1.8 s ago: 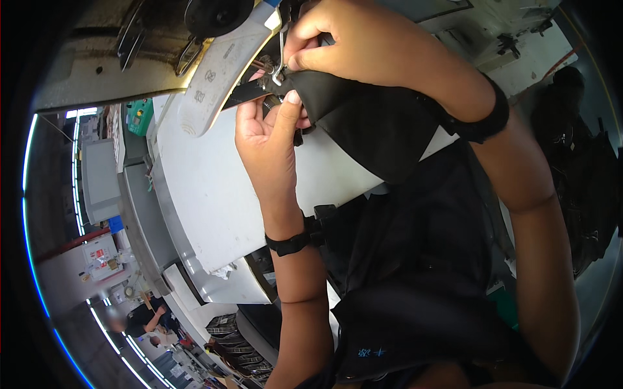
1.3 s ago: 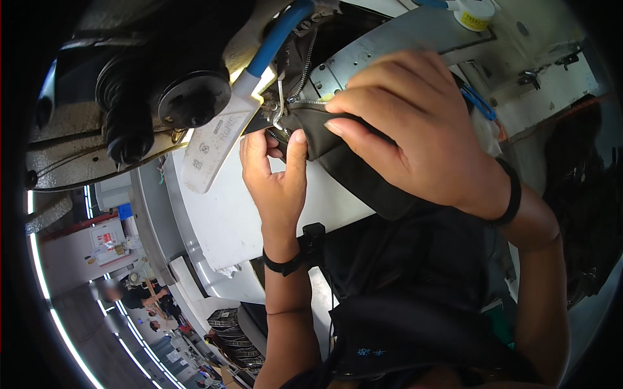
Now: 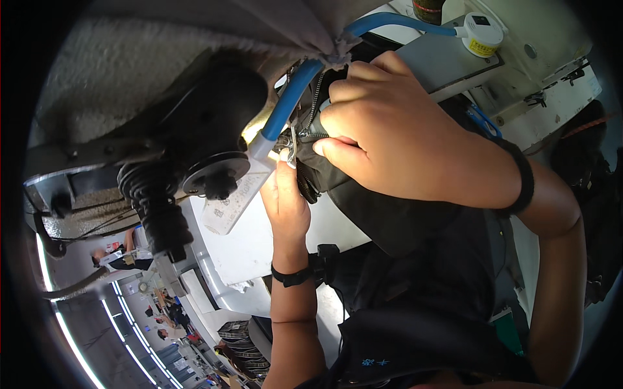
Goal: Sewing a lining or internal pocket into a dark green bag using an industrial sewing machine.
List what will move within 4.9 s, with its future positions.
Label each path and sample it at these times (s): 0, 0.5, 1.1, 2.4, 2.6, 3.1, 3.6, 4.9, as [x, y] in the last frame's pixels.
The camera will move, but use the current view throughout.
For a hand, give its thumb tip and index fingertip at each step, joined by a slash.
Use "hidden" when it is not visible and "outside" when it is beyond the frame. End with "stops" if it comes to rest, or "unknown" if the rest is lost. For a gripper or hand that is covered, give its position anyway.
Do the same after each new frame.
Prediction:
dark green zippered bag: [358, 204] [369, 177] [373, 170] [366, 141] [353, 147] [370, 117] [372, 148] [364, 162]
left hand: [283, 151]/[298, 139] [290, 141]/[309, 157] [282, 140]/[300, 141] [314, 140]/[298, 119] [333, 191]/[289, 174] [332, 164]/[313, 128] [293, 140]/[314, 123] [273, 98]/[296, 71]
right hand: [328, 141]/[361, 140] [330, 125]/[374, 111] [333, 123]/[370, 113] [334, 103]/[375, 95] [348, 87]/[372, 80] [382, 45]/[380, 37] [354, 77]/[340, 60] [357, 134]/[334, 127]

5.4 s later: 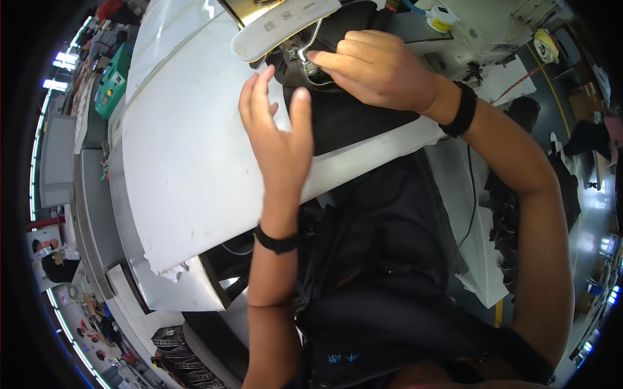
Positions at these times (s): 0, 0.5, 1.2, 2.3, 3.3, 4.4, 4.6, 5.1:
dark green zippered bag: [336, 102] [364, 108] [357, 113] [331, 112] [333, 128] [306, 133] [307, 134] [299, 138]
left hand: [303, 89]/[267, 63] [339, 74]/[278, 60] [314, 87]/[277, 58] [292, 61]/[289, 68] [302, 91]/[279, 62] [274, 82]/[275, 67] [276, 74]/[269, 61] [280, 71]/[280, 61]
right hand: [333, 72]/[319, 61] [346, 77]/[323, 57] [325, 73]/[314, 61] [328, 78]/[312, 62] [321, 116]/[322, 103] [304, 79]/[317, 100] [286, 73]/[304, 99] [288, 83]/[308, 108]

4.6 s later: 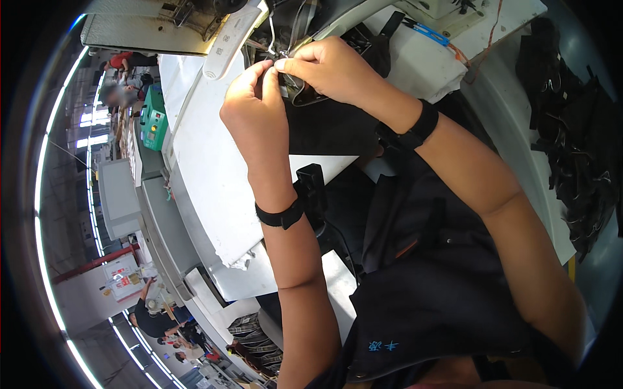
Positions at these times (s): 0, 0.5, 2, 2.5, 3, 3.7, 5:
dark green zippered bag: [319, 112] [308, 117] [329, 110] [339, 114] [341, 115] [337, 112] [320, 111]
left hand: [272, 71]/[264, 63] [271, 69]/[268, 61] [297, 85]/[287, 62] [303, 83]/[287, 59] [302, 84]/[282, 59] [302, 87]/[285, 62] [283, 72]/[280, 64]
right hand: [281, 67]/[307, 83] [286, 75]/[312, 89] [298, 78]/[312, 91] [295, 76]/[302, 91] [292, 76]/[302, 89] [294, 74]/[307, 94] [295, 67]/[302, 86]

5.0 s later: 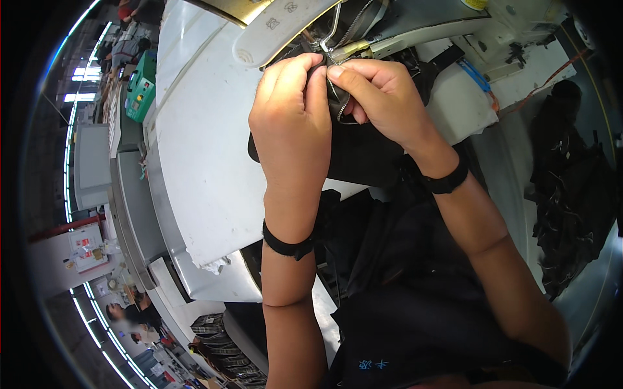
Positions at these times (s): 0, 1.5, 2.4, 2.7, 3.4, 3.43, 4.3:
dark green zippered bag: [350, 131] [371, 131] [378, 142] [379, 136] [368, 130] [367, 130] [354, 123]
left hand: [319, 73]/[317, 61] [343, 96]/[329, 64] [343, 88]/[330, 62] [342, 90]/[329, 63] [330, 89]/[322, 62] [330, 89]/[322, 63] [312, 72]/[313, 62]
right hand: [334, 70]/[333, 95] [340, 72]/[338, 98] [341, 75]/[348, 97] [346, 64]/[349, 96] [333, 51]/[358, 87] [329, 49]/[356, 85] [329, 45]/[347, 86]

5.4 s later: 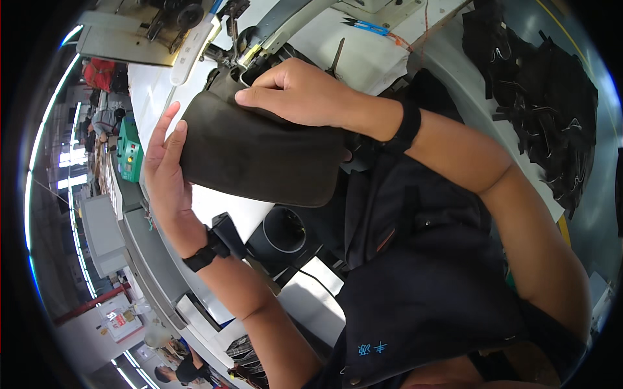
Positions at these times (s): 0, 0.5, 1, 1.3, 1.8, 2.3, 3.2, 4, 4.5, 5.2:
dark green zippered bag: [268, 141] [278, 128] [279, 126] [293, 130] [298, 128] [301, 135] [304, 132] [302, 131] stops
left hand: [176, 126]/[175, 105] [240, 142]/[229, 134] [241, 140]/[226, 131] [270, 122]/[265, 112] [281, 126]/[277, 121] [286, 121]/[282, 112] [285, 99]/[287, 87] [289, 100]/[287, 92] [291, 95]/[285, 86] [288, 96]/[282, 86]
right hand: [242, 98]/[284, 107] [289, 123]/[313, 121] [305, 126]/[310, 124] [295, 105]/[309, 109] [265, 90]/[289, 99] [305, 115]/[299, 109] [313, 108]/[310, 106] stops

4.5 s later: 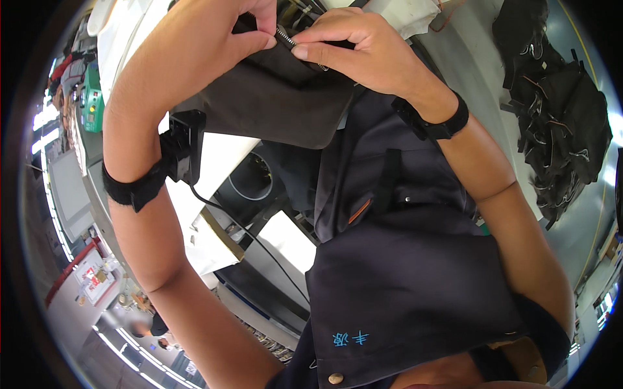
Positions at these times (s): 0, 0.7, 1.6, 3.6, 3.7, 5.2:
dark green zippered bag: [271, 88] [276, 86] [269, 90] [253, 60] [241, 59] [269, 84]
left hand: [272, 31]/[264, 18] [267, 32]/[260, 18] [270, 40]/[280, 15] [259, 71]/[241, 36] [233, 60]/[219, 20] [255, 62]/[252, 46]
right hand: [301, 59]/[294, 48] [302, 56]/[299, 50] [301, 50]/[299, 46] [266, 61]/[281, 59] [258, 61]/[275, 64] [270, 68]/[291, 66]

